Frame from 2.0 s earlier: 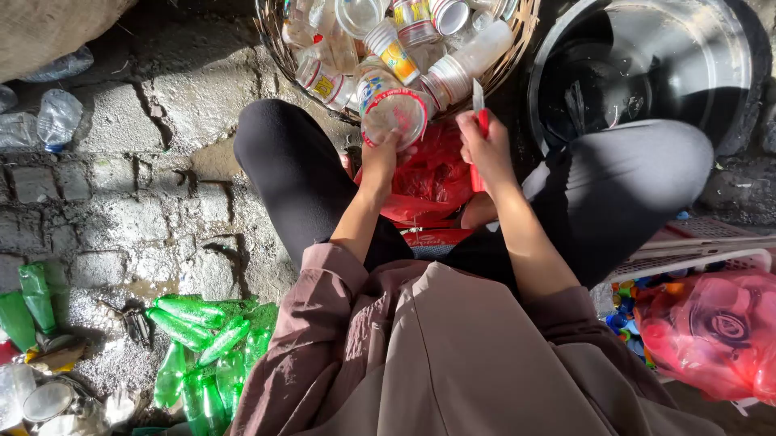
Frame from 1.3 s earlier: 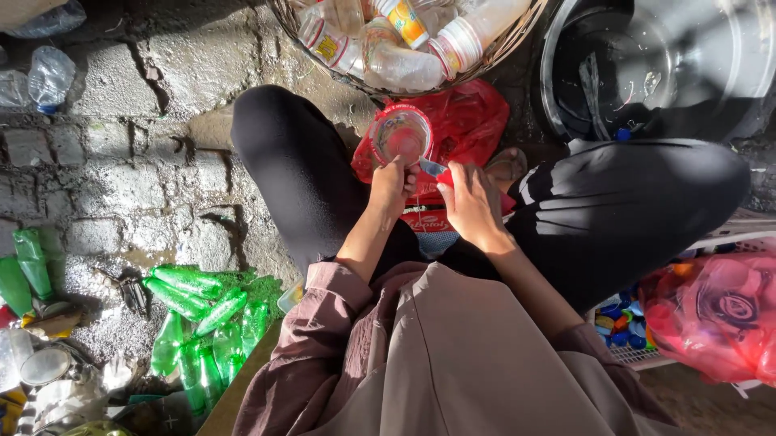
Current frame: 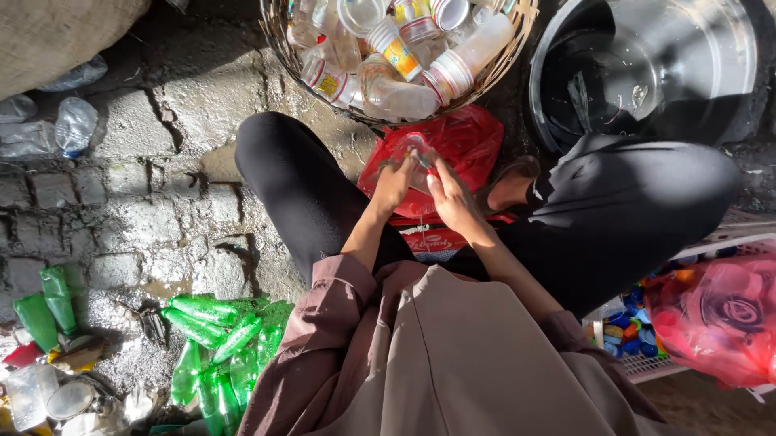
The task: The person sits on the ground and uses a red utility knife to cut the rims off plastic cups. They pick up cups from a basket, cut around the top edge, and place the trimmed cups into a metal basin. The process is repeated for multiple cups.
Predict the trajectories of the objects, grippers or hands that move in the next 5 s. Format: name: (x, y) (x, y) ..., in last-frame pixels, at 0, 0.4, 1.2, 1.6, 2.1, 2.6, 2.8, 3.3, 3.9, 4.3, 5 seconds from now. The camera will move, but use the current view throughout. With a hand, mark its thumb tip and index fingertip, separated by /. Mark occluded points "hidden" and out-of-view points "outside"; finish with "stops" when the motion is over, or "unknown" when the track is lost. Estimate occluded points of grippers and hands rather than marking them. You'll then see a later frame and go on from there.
clear plastic cup with red print: (412, 160) (421, 152) (406, 176) (400, 177) (392, 171) (365, 145) (368, 154) (368, 136) (373, 146) (371, 144) (395, 159)
red utility knife: (434, 177) (444, 170) (433, 179) (427, 174) (443, 137) (424, 142) (414, 158) (430, 132) hidden hidden (429, 191)
red plastic bag: (439, 155) (439, 155) (439, 155) (439, 155) (439, 155) (436, 126) (444, 156) (414, 144) (438, 155) (439, 160) (433, 169)
left hand: (424, 153)/(423, 158) (421, 171)/(431, 163) (419, 175)/(416, 178) (406, 165)/(411, 170) (401, 172)/(398, 169) (375, 148)/(369, 144) (374, 146)/(370, 145) (387, 146)/(384, 131) (394, 158)/(386, 147) (386, 163)/(384, 155) (407, 179)/(408, 166)
right hand: (429, 178)/(430, 156) (442, 175)/(443, 153) (430, 187)/(429, 163) (425, 176)/(424, 156) (436, 112)/(438, 121) (419, 145)/(420, 141) (414, 161)/(416, 154) (423, 137)/(428, 139) (430, 201)/(433, 200) (425, 218)/(424, 220) (429, 192)/(433, 179)

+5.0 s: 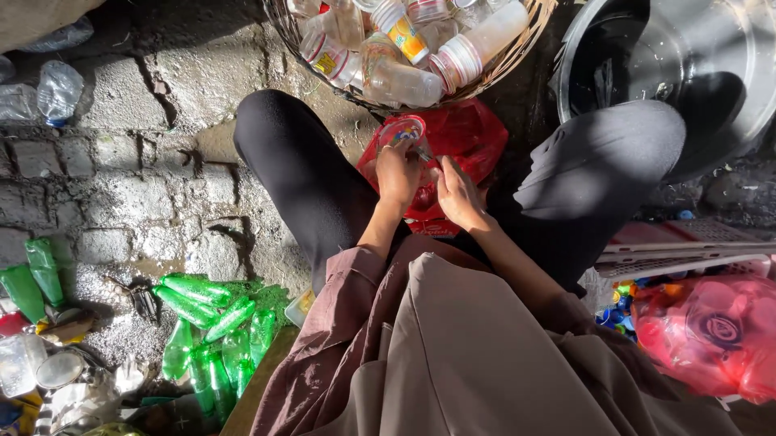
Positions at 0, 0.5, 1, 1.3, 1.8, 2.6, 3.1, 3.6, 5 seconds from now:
clear plastic cup with red print: (404, 137) (411, 156) (413, 160) (411, 157) (409, 156) (418, 157) (418, 138) (412, 139) (416, 156)
red utility knife: (436, 171) (443, 161) (442, 165) (446, 159) (439, 170) (447, 159) (451, 155) (437, 152) (448, 162)
left hand: (414, 157)/(416, 144) (422, 158)/(422, 153) (424, 159)/(426, 160) (423, 158)/(420, 159) (422, 158)/(421, 160) (431, 159)/(430, 160) (433, 153)/(428, 149) (421, 153)/(416, 152) (428, 167)/(430, 161)
right hand: (437, 171)/(440, 159) (439, 160)/(443, 158) (443, 168)/(446, 153) (445, 158)/(443, 161) (439, 167)/(441, 159) (445, 153)/(446, 150) (449, 157)/(451, 144) (440, 150)/(438, 137) (449, 161)/(446, 151)

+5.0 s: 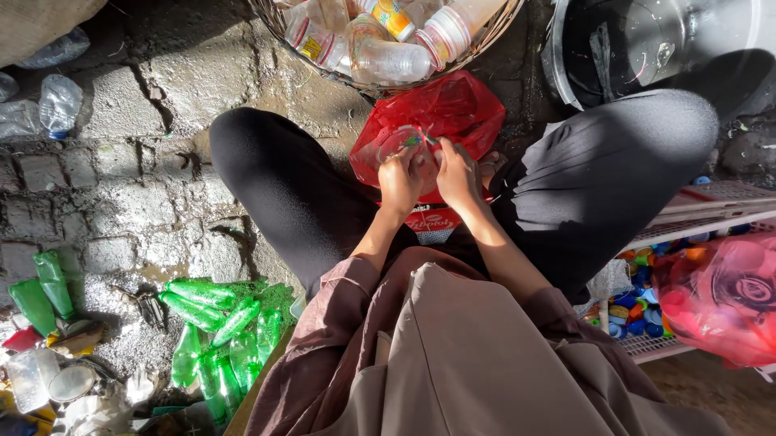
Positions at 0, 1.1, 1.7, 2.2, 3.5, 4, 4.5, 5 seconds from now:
clear plastic cup with red print: (406, 149) (413, 144) (421, 118) (385, 122) (379, 136) (381, 144) (400, 132) (406, 120)
red utility knife: (440, 153) (438, 153) (459, 143) (438, 162) (450, 169) (460, 160) (445, 145) (452, 150)
left hand: (419, 160)/(421, 153) (421, 148)/(419, 145) (437, 160)/(425, 124) (398, 148)/(409, 153) (397, 161)/(399, 162) (391, 157)/(390, 156) (416, 153)/(407, 155) (411, 147)/(418, 145)
right hand: (441, 152)/(438, 141) (435, 154)/(433, 140) (447, 129)/(446, 134) (434, 153)/(433, 160) (429, 154)/(427, 156) (443, 164)/(433, 140) (425, 144)/(433, 152) (439, 141)/(447, 144)

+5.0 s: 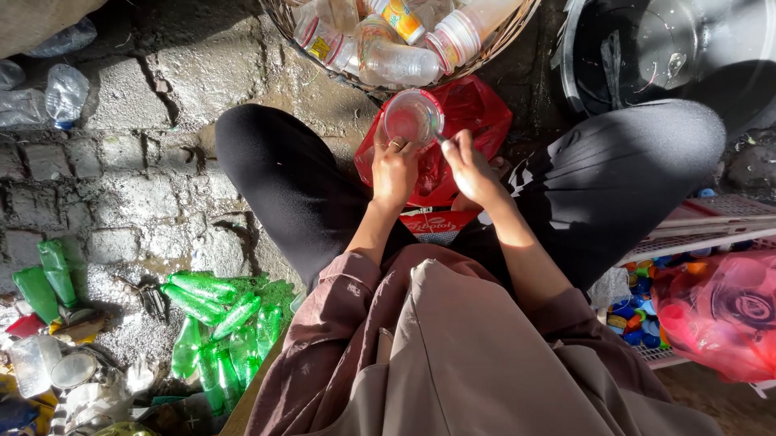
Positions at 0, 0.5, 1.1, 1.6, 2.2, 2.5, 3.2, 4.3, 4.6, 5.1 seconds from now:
clear plastic cup with red print: (411, 120) (403, 117) (400, 128) (406, 137) (406, 132) (405, 137) (414, 138) (392, 128) (392, 132) (397, 138)
red utility knife: (456, 151) (455, 162) (450, 167) (454, 145) (462, 148) (461, 150) (465, 155) (454, 168) (455, 162) (462, 163)
left hand: (415, 148)/(422, 145) (412, 144)/(416, 138) (408, 155)/(416, 145) (425, 160)/(415, 160) (419, 159)/(428, 147) (416, 160)/(425, 153) (419, 162)/(419, 161) (397, 151)/(393, 146) (394, 145)/(385, 145) (387, 153)/(369, 123)
right hand: (443, 142)/(450, 145) (433, 156)/(447, 154) (444, 164)/(451, 146) (445, 137)/(447, 152) (454, 153)/(456, 137) (451, 154)/(452, 132) (446, 139)/(447, 149) (442, 178)/(438, 148) (439, 161)/(436, 142) (443, 166)/(441, 147)

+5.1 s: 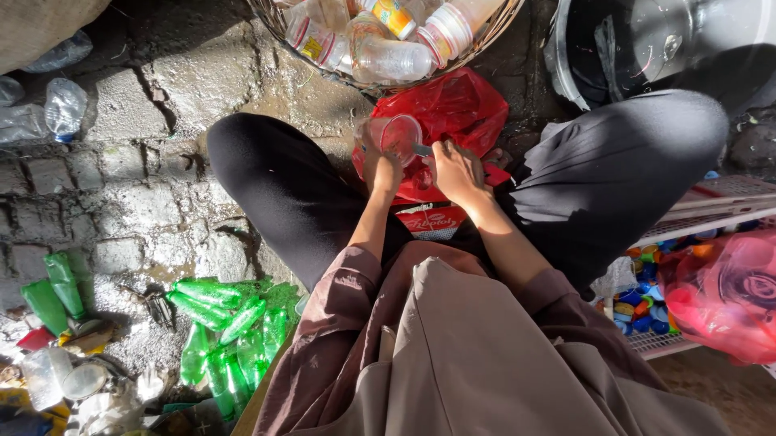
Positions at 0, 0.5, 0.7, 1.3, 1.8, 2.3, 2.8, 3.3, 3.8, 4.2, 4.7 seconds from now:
clear plastic cup with red print: (390, 139) (387, 141) (388, 139) (395, 147) (406, 141) (393, 133) (400, 145) (392, 139) (387, 139) (390, 143) (393, 143)
red utility knife: (456, 161) (453, 167) (453, 169) (462, 158) (450, 145) (442, 154) (450, 146) (448, 161) (443, 155) (455, 164) (445, 151)
left hand: (381, 154)/(361, 125) (382, 154)/(363, 125) (380, 154)/(365, 129) (389, 155)/(374, 140) (411, 149)/(371, 143) (414, 154)/(416, 153) (414, 165)/(418, 159) (406, 160)/(415, 154) (406, 157)/(408, 150) (411, 154)/(408, 150) (416, 156)/(410, 154)
right hand: (437, 165)/(434, 146) (433, 164)/(434, 150) (430, 169)/(431, 154) (433, 158)/(437, 154) (432, 146)/(437, 154) (433, 149)/(436, 153) (440, 145)/(445, 144) (438, 161)/(439, 146) (438, 151)/(439, 152) (454, 138)/(448, 140) (443, 149)/(439, 129)

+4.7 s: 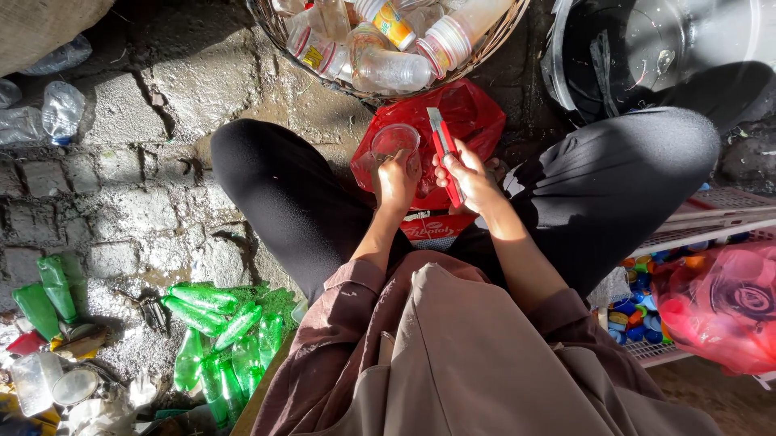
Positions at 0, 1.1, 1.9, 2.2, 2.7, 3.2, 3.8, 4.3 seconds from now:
clear plastic cup with red print: (394, 149) (447, 166) (409, 156) (415, 139) (405, 140) (395, 136) (389, 134) (405, 148)
red utility knife: (446, 157) (419, 143) (437, 151) (452, 149) (434, 158) (449, 151) (451, 161) (451, 150)
left hand: (417, 162)/(411, 161) (424, 147)/(427, 169) (433, 149)/(426, 165) (433, 154)/(427, 147) (410, 154)/(412, 146) (408, 156)/(416, 153) (402, 163)/(415, 150) (418, 169)/(417, 167)
right hand: (444, 156)/(441, 136) (430, 173)/(432, 155) (427, 171)/(429, 156) (435, 154)/(438, 151) (427, 161)/(434, 146) (442, 158)/(450, 150) (437, 161)/(442, 145) (450, 155)/(449, 135)

